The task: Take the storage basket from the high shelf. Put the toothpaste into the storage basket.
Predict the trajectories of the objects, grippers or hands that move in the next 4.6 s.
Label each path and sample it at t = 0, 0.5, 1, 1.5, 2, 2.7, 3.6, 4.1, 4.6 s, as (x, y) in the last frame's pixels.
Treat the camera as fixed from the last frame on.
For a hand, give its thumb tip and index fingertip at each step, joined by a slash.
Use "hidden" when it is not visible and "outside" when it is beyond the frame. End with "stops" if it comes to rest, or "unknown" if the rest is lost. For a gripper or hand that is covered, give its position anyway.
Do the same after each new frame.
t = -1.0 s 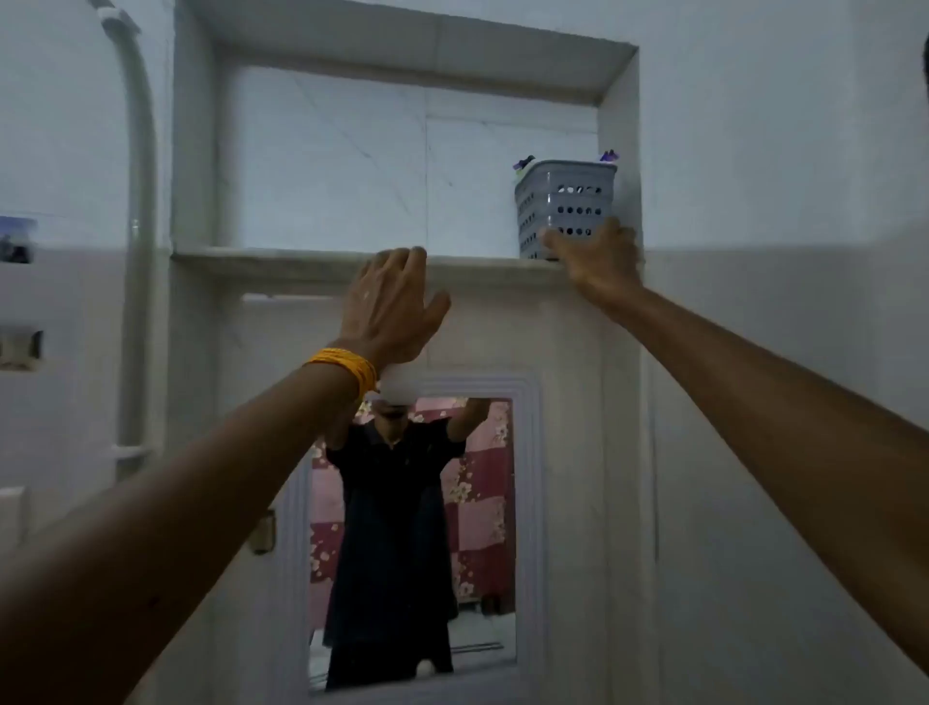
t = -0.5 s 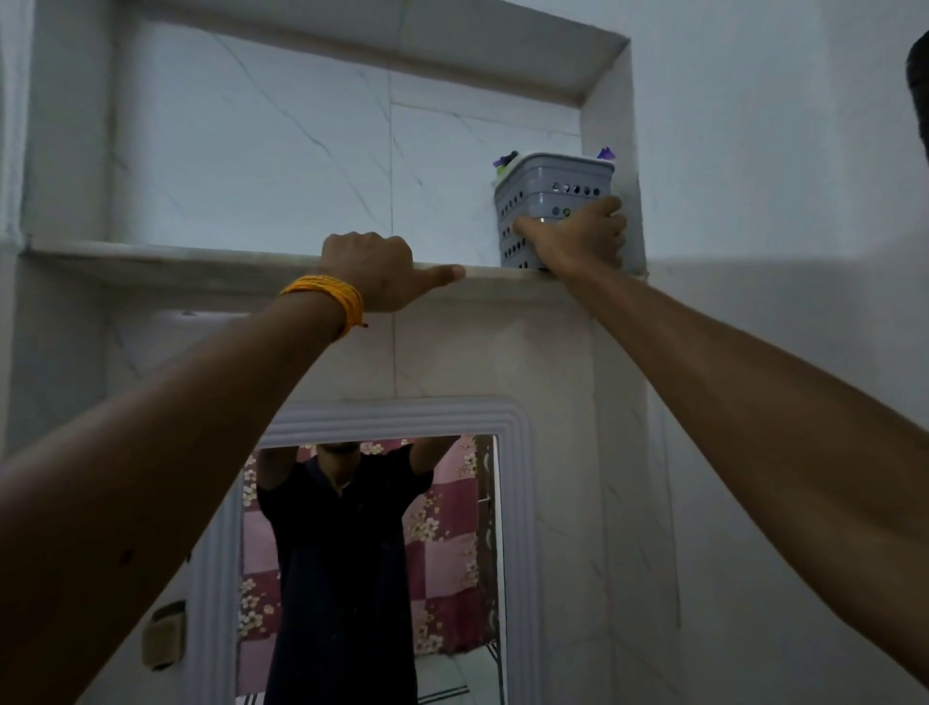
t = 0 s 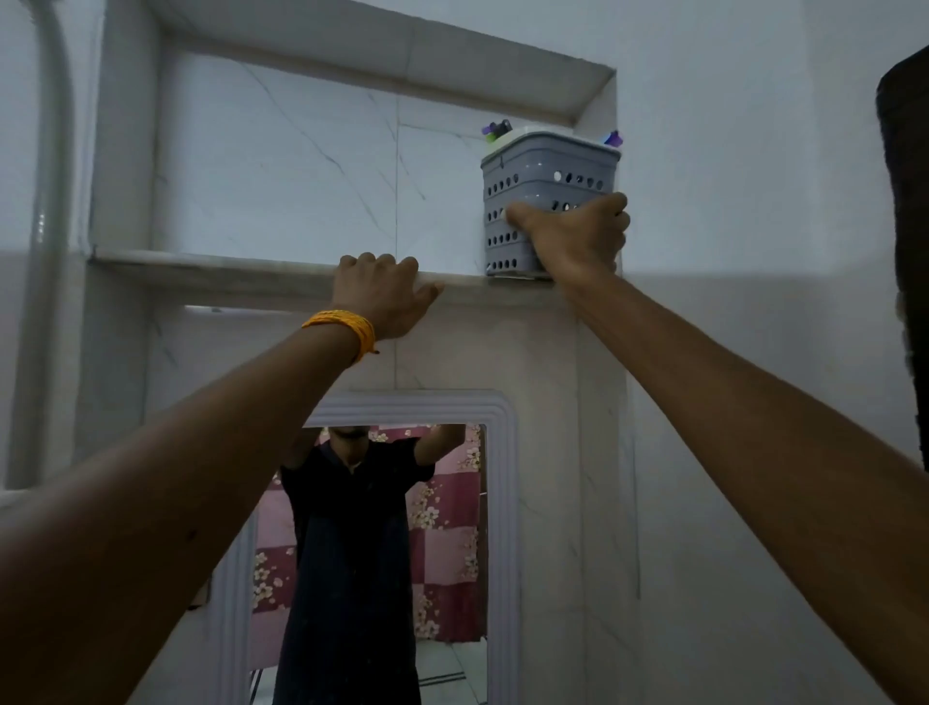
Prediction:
grey perforated storage basket: (549, 204) (538, 484) outside outside outside outside outside outside outside
left hand: (438, 281)/(402, 280) (361, 502)/(361, 483) outside outside outside outside outside outside outside
right hand: (507, 209)/(593, 203) (492, 514)/(578, 452) outside outside outside outside outside outside outside

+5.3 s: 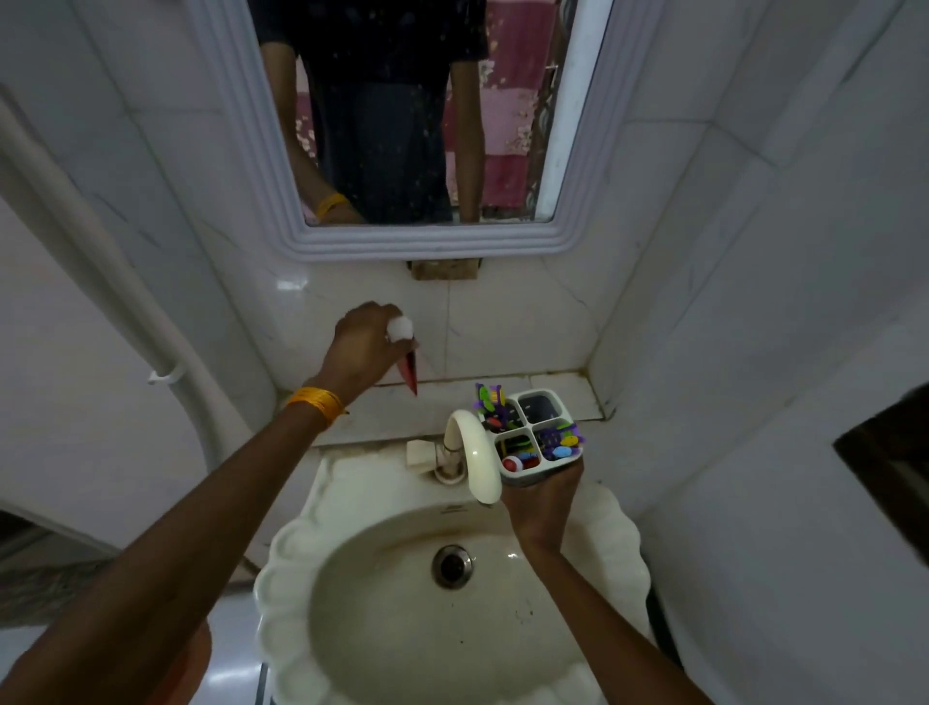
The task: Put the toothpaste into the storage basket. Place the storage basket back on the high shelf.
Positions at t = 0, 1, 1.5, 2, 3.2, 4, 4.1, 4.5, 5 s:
grey perforated storage basket: (531, 438) (531, 440) (528, 435) (528, 433) (591, 293) hidden hidden hidden hidden
red toothpaste tube: (515, 462) (515, 462) (510, 455) (510, 453) (576, 273) hidden hidden hidden hidden
blue and red toothpaste tube with white cap: (405, 353) (537, 377) (541, 386) (539, 384) (652, 215) hidden hidden hidden hidden
left hand: (415, 344)/(398, 325) (517, 363)/(543, 349) (527, 386)/(542, 387) (528, 390)/(541, 385) (433, 188)/(417, 147) unknown
right hand: (483, 474)/(559, 436) (483, 471)/(557, 437) (484, 463)/(558, 432) (484, 466)/(559, 433) (534, 316)/(632, 291) unknown

